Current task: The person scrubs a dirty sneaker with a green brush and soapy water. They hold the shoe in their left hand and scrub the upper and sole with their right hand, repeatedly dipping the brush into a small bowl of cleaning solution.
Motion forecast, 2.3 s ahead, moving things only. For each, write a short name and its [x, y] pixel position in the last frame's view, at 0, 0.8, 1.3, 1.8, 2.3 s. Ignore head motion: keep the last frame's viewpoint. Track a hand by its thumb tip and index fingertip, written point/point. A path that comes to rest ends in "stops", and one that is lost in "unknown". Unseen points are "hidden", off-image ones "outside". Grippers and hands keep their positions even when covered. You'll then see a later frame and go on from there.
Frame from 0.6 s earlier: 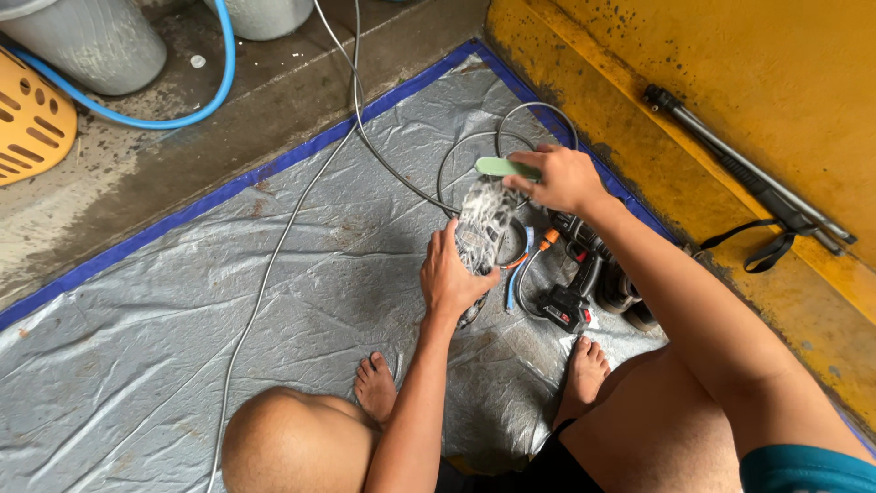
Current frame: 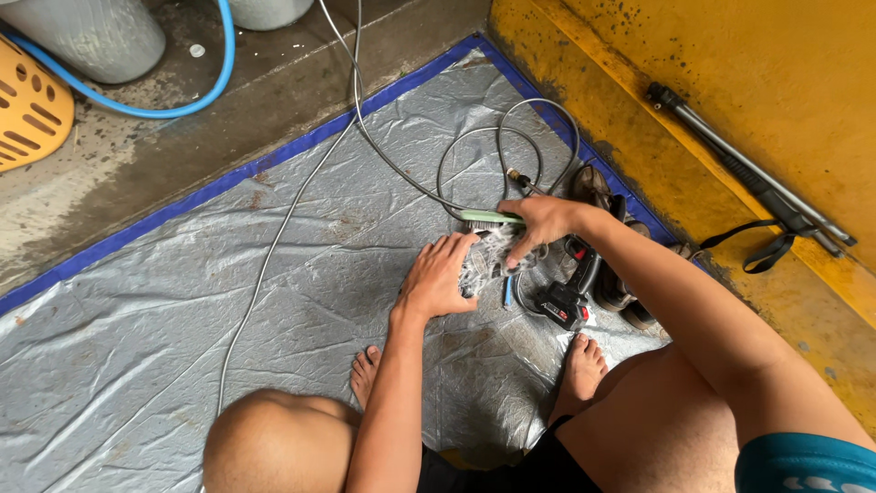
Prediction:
soapy sneaker: [487, 256] [474, 242] [438, 199] [441, 202] [468, 212]
green scrub brush: [490, 218] [486, 215] [484, 194] [492, 190] [507, 156]
left hand: [473, 305]/[477, 239] [457, 268]/[424, 191] [467, 210]/[432, 206] [486, 238]/[414, 212] [499, 244]/[432, 214]
right hand: [508, 269]/[489, 220] [508, 262]/[506, 215] [475, 238]/[492, 193] [481, 209]/[486, 211] [480, 187]/[494, 188]

